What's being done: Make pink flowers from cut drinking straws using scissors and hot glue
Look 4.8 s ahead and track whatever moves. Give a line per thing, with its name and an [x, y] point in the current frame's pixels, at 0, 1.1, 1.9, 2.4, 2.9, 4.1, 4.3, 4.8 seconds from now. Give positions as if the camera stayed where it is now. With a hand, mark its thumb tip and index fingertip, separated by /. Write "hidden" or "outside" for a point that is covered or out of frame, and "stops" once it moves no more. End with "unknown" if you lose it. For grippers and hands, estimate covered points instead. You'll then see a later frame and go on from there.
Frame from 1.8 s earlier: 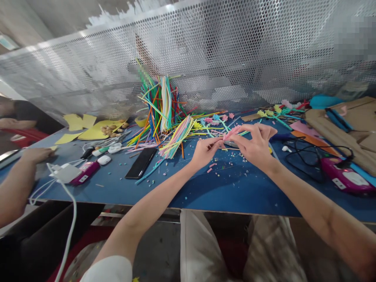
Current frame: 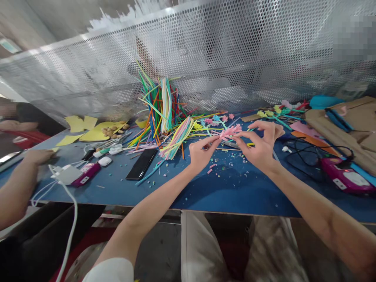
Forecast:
left hand: [221, 140]/[219, 138] [220, 141]/[219, 138] [218, 141]/[219, 138] [218, 141]/[220, 139] [185, 129]/[183, 125] [222, 140]/[220, 134] [223, 146]/[221, 136] [219, 143]/[222, 139]
right hand: [236, 138]/[237, 134] [238, 136]/[243, 131] [246, 134]/[245, 132] [243, 136]/[242, 137] [243, 132]/[241, 133] [246, 131]/[244, 131] stops

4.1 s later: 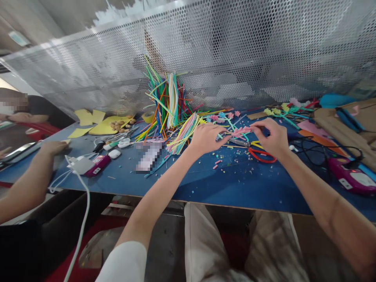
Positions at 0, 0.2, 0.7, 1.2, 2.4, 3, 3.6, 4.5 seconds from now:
large pink straw flower on wire stem: [241, 132] [240, 132] [242, 132] [242, 131] [234, 133] stops
right hand: [253, 128]/[251, 128] [253, 129]/[250, 128] [254, 129]/[252, 127] [253, 130]/[254, 122] [247, 134]/[246, 133] [244, 135]/[243, 135] stops

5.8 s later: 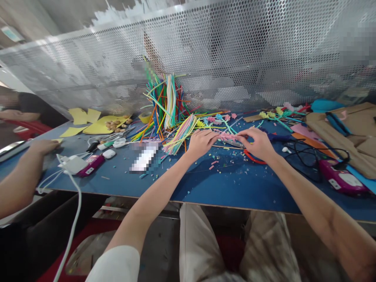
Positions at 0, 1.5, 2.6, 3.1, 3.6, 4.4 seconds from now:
large pink straw flower on wire stem: [230, 137] [211, 113] [281, 83] [268, 88] [258, 93] [197, 109]
small pink straw flower on wire stem: [234, 115] [234, 115] [234, 115] [234, 115] [242, 93] [187, 105]
left hand: [219, 138]/[218, 137] [215, 126]/[221, 130] [205, 139]/[204, 139] [205, 139]/[204, 139] [205, 136]/[204, 135] [214, 130]/[217, 129]
right hand: [239, 138]/[237, 137] [225, 145]/[222, 152] [272, 117]/[264, 121] [236, 128]/[240, 130] [250, 114]/[247, 115] [213, 144]/[215, 152]

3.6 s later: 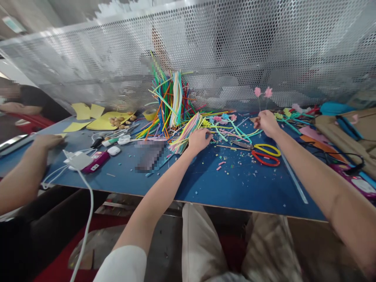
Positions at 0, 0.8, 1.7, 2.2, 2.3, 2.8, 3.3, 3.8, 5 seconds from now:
large pink straw flower on wire stem: [269, 93] [207, 107] [259, 102] [261, 100] [260, 99] [285, 105] [264, 120] [251, 125] [247, 141]
small pink straw flower on wire stem: [257, 92] [205, 104] [242, 102] [248, 100] [246, 100] [271, 106] [258, 121] hidden hidden
left hand: [212, 135]/[211, 135] [224, 130]/[227, 129] [239, 142]/[240, 144] [242, 147]/[247, 144] [243, 148]/[248, 145] [237, 138]/[241, 139] [231, 137]/[233, 142] [226, 139]/[227, 142] [231, 143]/[236, 139]
right hand: [259, 114]/[256, 115] [222, 145]/[224, 152] [239, 132]/[232, 133] [243, 133]/[237, 132] [243, 133]/[236, 133] [242, 132]/[237, 130] [254, 130]/[256, 127] [261, 127]/[260, 126] [276, 133]/[270, 132]

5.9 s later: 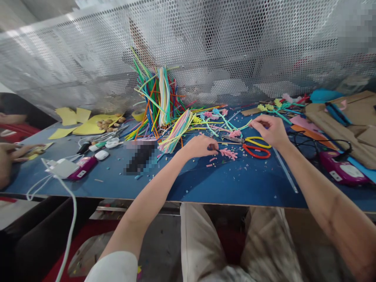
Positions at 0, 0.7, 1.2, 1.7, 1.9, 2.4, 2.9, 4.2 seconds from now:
blue hot glue gun: [281, 130] [281, 130] [271, 130] [266, 126] hidden hidden hidden [267, 116]
small cut pink straw piece: hidden [215, 159] [226, 145] [224, 138] [222, 134] [224, 138] stops
left hand: [217, 153]/[217, 151] [215, 159]/[214, 160] [225, 149]/[227, 147] [223, 140]/[224, 141] [222, 137]/[222, 140] [222, 141]/[222, 142] [223, 142]/[222, 144] [225, 143]/[224, 144]
right hand: [253, 124]/[250, 128] [269, 137]/[268, 131] [273, 133]/[273, 127] unknown

